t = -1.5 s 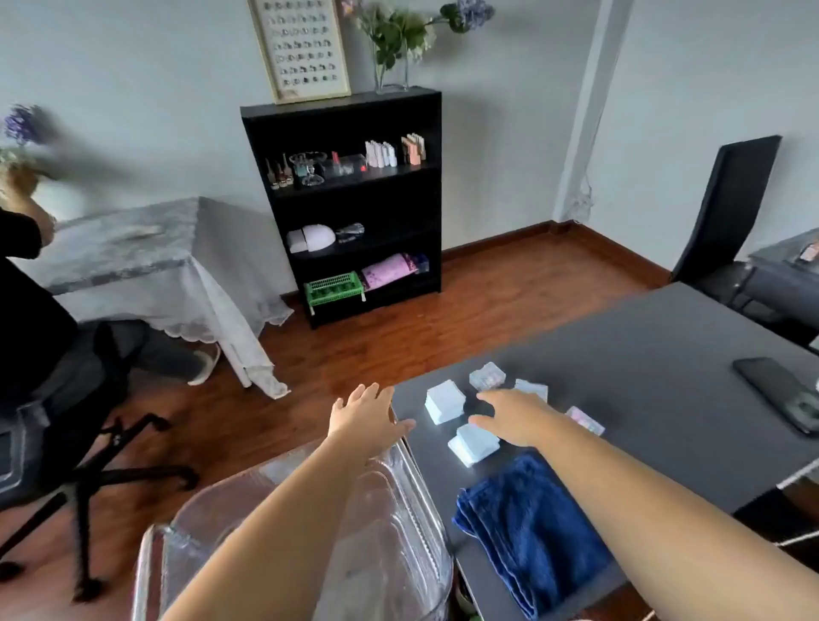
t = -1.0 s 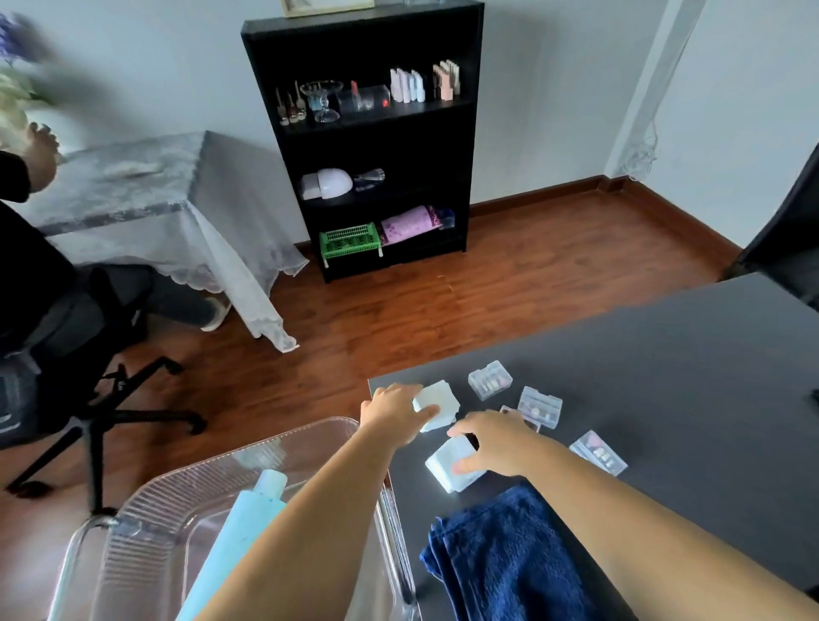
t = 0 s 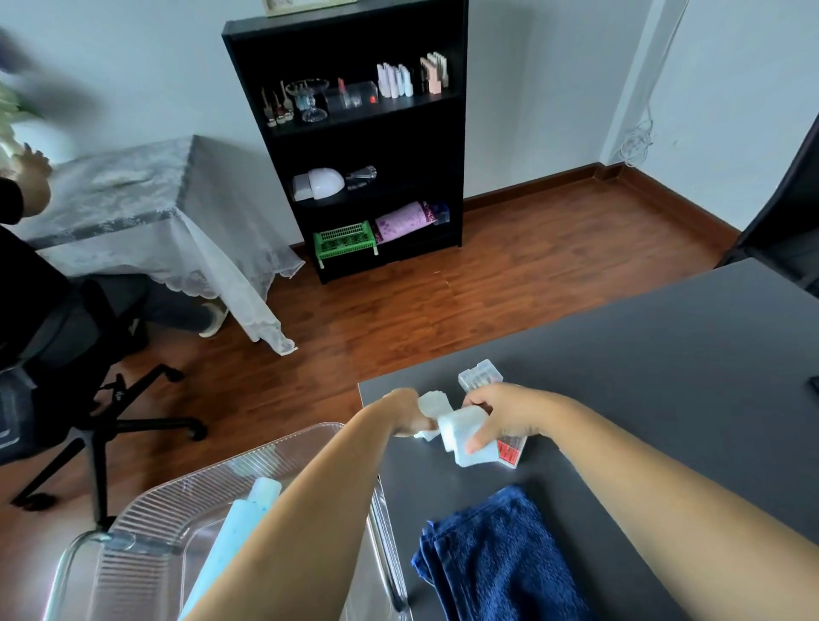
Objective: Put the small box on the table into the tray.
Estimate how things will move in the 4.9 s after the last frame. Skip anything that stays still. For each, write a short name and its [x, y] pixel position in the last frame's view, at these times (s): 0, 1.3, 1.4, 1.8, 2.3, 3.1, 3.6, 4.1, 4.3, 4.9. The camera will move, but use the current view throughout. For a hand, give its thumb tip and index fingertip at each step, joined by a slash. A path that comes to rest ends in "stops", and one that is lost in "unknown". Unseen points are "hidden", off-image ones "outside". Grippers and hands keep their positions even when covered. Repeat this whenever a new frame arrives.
small white box: [433, 412] [286, 483] [299, 488] [337, 485] [343, 478] stops
small white box: [467, 434] [304, 526] [321, 527] [352, 521] [356, 514] [357, 505] [356, 504] [347, 507] stops
left hand: [437, 422]/[414, 413] [281, 488]/[281, 471] [293, 491]/[294, 475] [329, 487]/[323, 465] [333, 491]/[328, 457] [330, 494]/[334, 454] [321, 491]/[336, 450] [288, 459]/[298, 466] [326, 417]/[339, 426] [510, 457]/[501, 414]
right hand: [465, 451]/[465, 428] [300, 529]/[310, 514] [314, 535]/[330, 519] [346, 520]/[364, 520] [350, 523]/[385, 519] [342, 525]/[378, 510] [345, 524]/[378, 509] [308, 490]/[318, 483] [368, 453]/[372, 468] [595, 456]/[616, 446]

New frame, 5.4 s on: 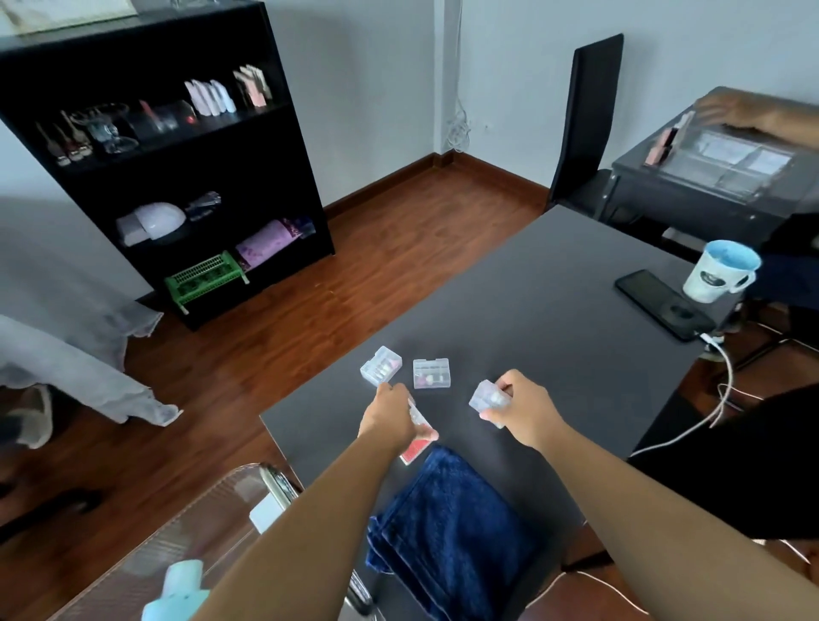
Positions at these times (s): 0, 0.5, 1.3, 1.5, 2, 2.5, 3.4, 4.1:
flat case with red label: [417, 435] [303, 466] [298, 603] [312, 599] stops
small clear plastic box: [489, 399] [386, 434] [311, 605] [327, 599] [321, 599] [319, 590] [314, 576] [308, 571]
left hand: [433, 433]/[407, 404] [302, 442]/[306, 431] [282, 588]/[284, 566] [298, 588]/[296, 568] [290, 599]/[302, 539] [273, 596]/[300, 524] [270, 586]/[301, 523] [269, 588]/[298, 531]
right hand: [484, 412]/[497, 397] [381, 442]/[389, 444] [316, 607]/[317, 612] [331, 603]/[343, 598] [332, 614]/[343, 602] outside/[324, 582] [315, 612]/[336, 574] [312, 581]/[331, 557]

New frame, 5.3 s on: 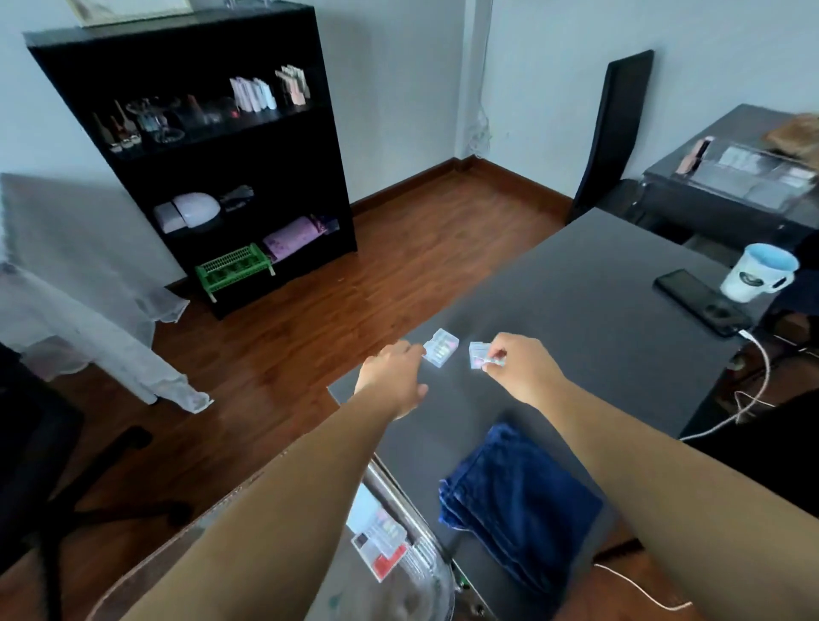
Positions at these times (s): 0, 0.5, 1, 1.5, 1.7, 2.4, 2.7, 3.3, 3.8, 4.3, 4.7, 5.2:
small clear plastic box: [440, 347] [444, 347] [374, 379] [295, 535] [308, 564] [316, 565] [320, 563] [369, 589] [399, 570] [400, 570] [410, 564] [401, 589]
small clear plastic box: [484, 355] [484, 358] [434, 371] [358, 578] [378, 595] [395, 588] [395, 588] [413, 577] stops
left hand: [424, 382]/[421, 348] [445, 360]/[426, 346] [374, 397]/[363, 374] [299, 556]/[289, 517] [309, 584]/[298, 538] [314, 589]/[302, 540] [318, 586]/[307, 538] [364, 613]/[357, 571] [372, 580]/[410, 543] [424, 594]/[386, 554] [426, 594]/[399, 545] [325, 586]/[302, 541]
right hand: [490, 361]/[491, 359] [491, 369]/[485, 344] [429, 388]/[435, 355] [363, 594]/[356, 557] [393, 595]/[372, 566] [417, 586]/[415, 579] [421, 593]/[418, 595] [374, 509]/[371, 506] [393, 524]/[421, 533] [396, 521]/[417, 533] [399, 521]/[418, 532] [332, 464]/[355, 481]

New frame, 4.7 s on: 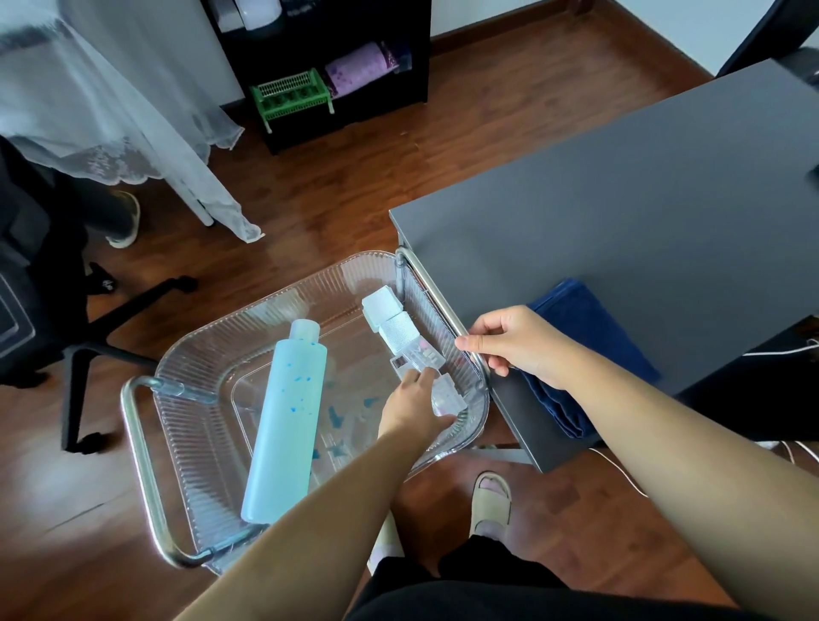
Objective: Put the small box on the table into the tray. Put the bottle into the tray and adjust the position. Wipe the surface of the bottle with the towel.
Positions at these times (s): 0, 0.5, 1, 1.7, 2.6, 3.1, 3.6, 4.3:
small clear plastic box: [443, 391] [430, 405] stops
light blue bottle: [285, 423] [285, 423] [283, 431] [285, 428] [287, 373] [285, 379] [276, 372] [276, 372]
dark blue towel: [591, 341] [591, 341] [591, 341] [591, 341] [591, 341] [591, 341] [591, 341] [587, 361]
left hand: [453, 415]/[435, 374] [368, 382]/[351, 343] [294, 416]/[259, 386] [288, 427]/[283, 383] [286, 415]/[246, 344] [273, 422]/[240, 358] [366, 327]/[361, 295] [550, 344]/[511, 316]
right hand: [452, 339]/[468, 354] [400, 261]/[422, 282] [307, 413]/[323, 392] [305, 394]/[299, 391] [313, 382]/[297, 344] [314, 373]/[296, 341] [423, 298]/[409, 277] [583, 335]/[596, 297]

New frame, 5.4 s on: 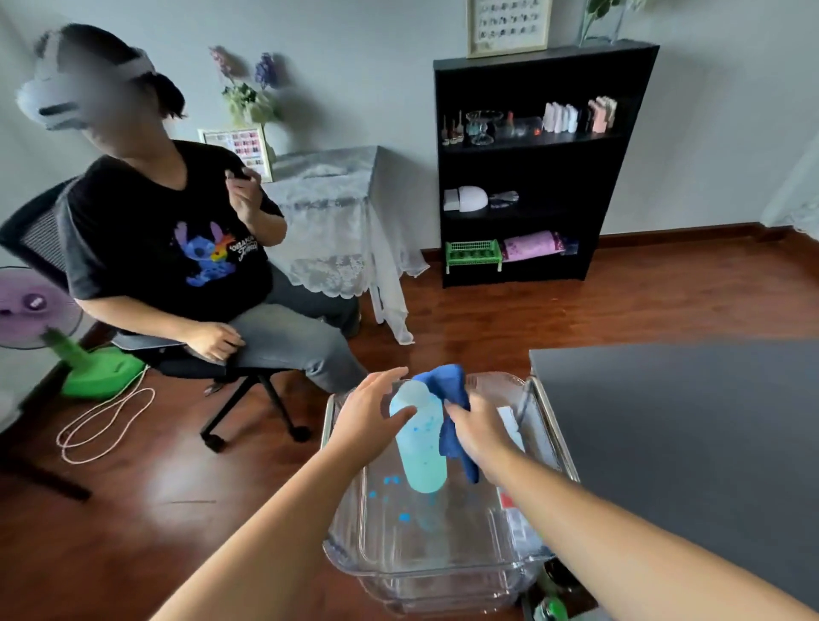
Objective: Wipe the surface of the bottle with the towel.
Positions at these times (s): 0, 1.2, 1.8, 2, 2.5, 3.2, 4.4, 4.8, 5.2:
dark blue towel: [453, 412] [431, 426] [436, 435] [431, 435] [440, 433] [437, 444] [448, 430] [440, 437] [447, 428]
left hand: [414, 410]/[408, 371] [421, 405]/[420, 375] [428, 404]/[421, 376] [421, 398]/[411, 371] [440, 403]/[415, 385] [426, 400]/[429, 371] [423, 402]/[424, 372] [429, 397]/[433, 366] [427, 400]/[422, 375]
right hand: [445, 402]/[440, 396] [435, 410]/[435, 389] [433, 447]/[440, 413] [436, 423]/[437, 397] [441, 414]/[443, 400] [454, 426]/[445, 408] [458, 408]/[444, 386] [446, 429]/[442, 396] [452, 405]/[441, 380]

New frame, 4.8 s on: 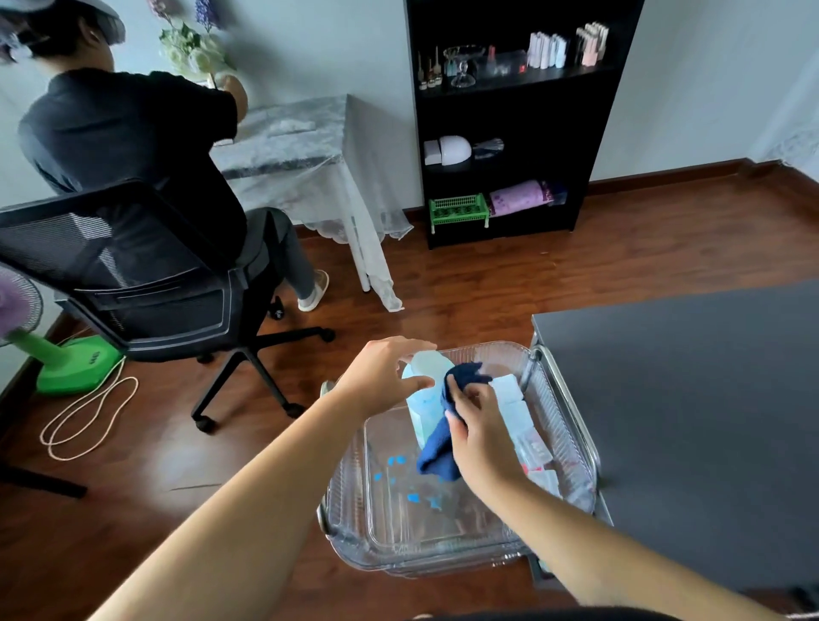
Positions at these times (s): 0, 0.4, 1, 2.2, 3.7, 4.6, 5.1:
light blue bottle: [426, 403] [424, 409] [421, 413] [418, 402] [417, 401] [426, 384] [395, 385]
dark blue towel: [448, 423] [455, 412] [446, 418] [430, 448] [435, 422] [452, 379] [425, 381]
left hand: [433, 381]/[435, 345] [431, 383]/[423, 355] [428, 390]/[427, 355] [426, 395]/[420, 362] [424, 392]/[421, 361] [426, 331]/[406, 311] [394, 293]/[361, 303]
right hand: [453, 411]/[446, 376] [458, 385]/[444, 360] [452, 405]/[442, 376] [433, 426]/[426, 415] [436, 423]/[432, 413] [442, 336]/[438, 314] [425, 367]/[404, 334]

